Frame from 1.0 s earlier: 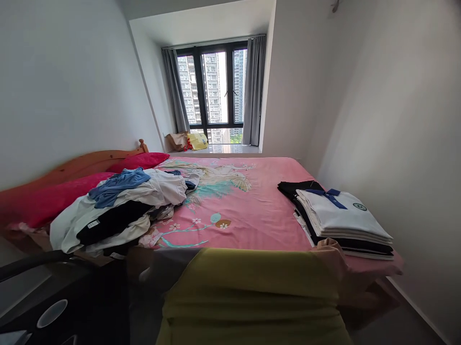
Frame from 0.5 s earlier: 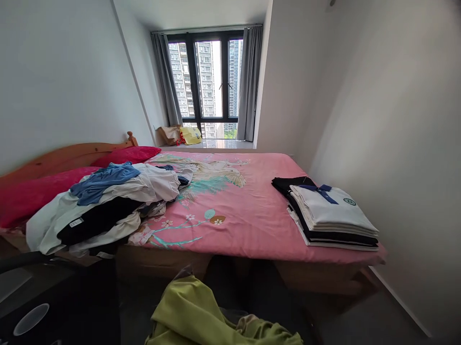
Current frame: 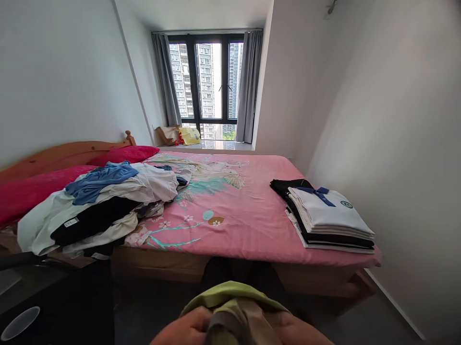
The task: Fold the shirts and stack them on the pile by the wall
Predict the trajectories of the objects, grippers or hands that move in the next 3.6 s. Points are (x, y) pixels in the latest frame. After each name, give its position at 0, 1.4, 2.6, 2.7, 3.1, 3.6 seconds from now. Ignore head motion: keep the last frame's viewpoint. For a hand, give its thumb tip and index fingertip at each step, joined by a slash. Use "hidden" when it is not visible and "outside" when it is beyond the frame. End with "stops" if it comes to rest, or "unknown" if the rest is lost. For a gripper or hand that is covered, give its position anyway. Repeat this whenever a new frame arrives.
olive green T-shirt with grey and tan sleeves: (234, 311) (260, 321) (236, 234) (237, 236) (241, 240) (239, 239)
right hand: (274, 310)/(264, 301) (341, 247)/(332, 240) (279, 251)/(273, 246) (285, 251)/(282, 248) (293, 263)/(294, 261) (288, 264)/(293, 268)

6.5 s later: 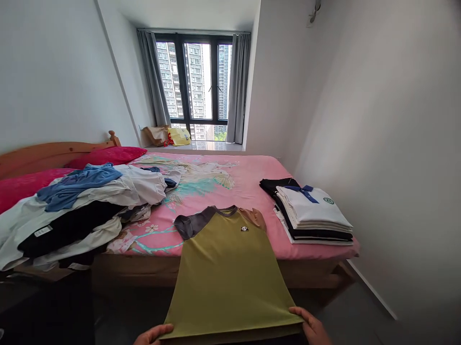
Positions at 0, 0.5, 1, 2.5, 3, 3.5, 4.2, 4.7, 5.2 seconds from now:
olive green T-shirt with grey and tan sleeves: (228, 273) (226, 277) (224, 272) (266, 308) (299, 285) (231, 221) (232, 222) (232, 229) (234, 230)
right hand: (302, 321)/(289, 312) (304, 324)/(297, 316) (280, 315)/(274, 311) (323, 272)/(315, 264) unknown

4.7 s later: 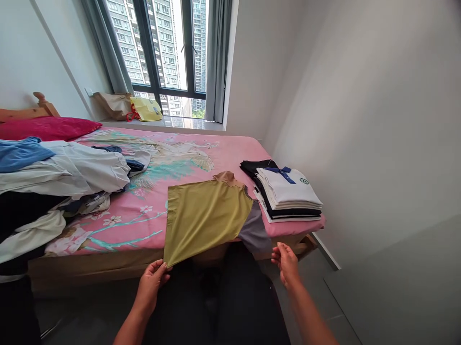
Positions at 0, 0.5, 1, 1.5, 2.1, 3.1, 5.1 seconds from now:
olive green T-shirt with grey and tan sleeves: (209, 216) (210, 218) (210, 218) (213, 224) (215, 223) (212, 222) hidden
left hand: (169, 262)/(164, 260) (170, 264)/(169, 254) (166, 270)/(170, 262) (167, 282)/(171, 275) (165, 250)/(163, 247) (178, 263)/(177, 259) unknown
right hand: (275, 242)/(277, 244) (237, 249)/(237, 244) (249, 240)/(243, 237) (252, 255)/(248, 251) (231, 279)/(224, 281) (229, 266)/(225, 263) unknown

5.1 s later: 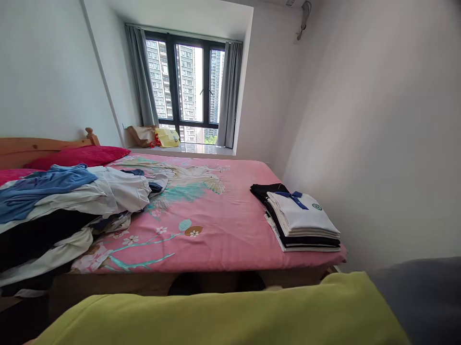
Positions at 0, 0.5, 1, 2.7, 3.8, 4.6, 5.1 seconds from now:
olive green T-shirt with grey and tan sleeves: hidden (238, 185) (218, 206) (206, 215) (215, 217) (216, 222) (215, 224)

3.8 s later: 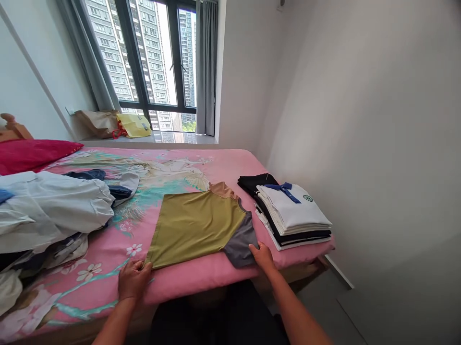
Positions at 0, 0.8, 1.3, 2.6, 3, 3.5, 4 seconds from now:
olive green T-shirt with grey and tan sleeves: (202, 226) (203, 231) (203, 232) (203, 233) (205, 234) (204, 246) (204, 249)
left hand: (148, 263)/(146, 271) (169, 261)/(173, 253) (190, 254)/(190, 242) (151, 283)/(152, 271) (147, 283)/(153, 274) (134, 304)/(140, 297) (132, 307)/(134, 300)
right hand: (250, 243)/(252, 248) (254, 242)/(249, 240) (249, 217)/(252, 219) (253, 265)/(258, 267) (250, 261)/(250, 263) (261, 287)/(261, 293) (266, 292)/(260, 294)

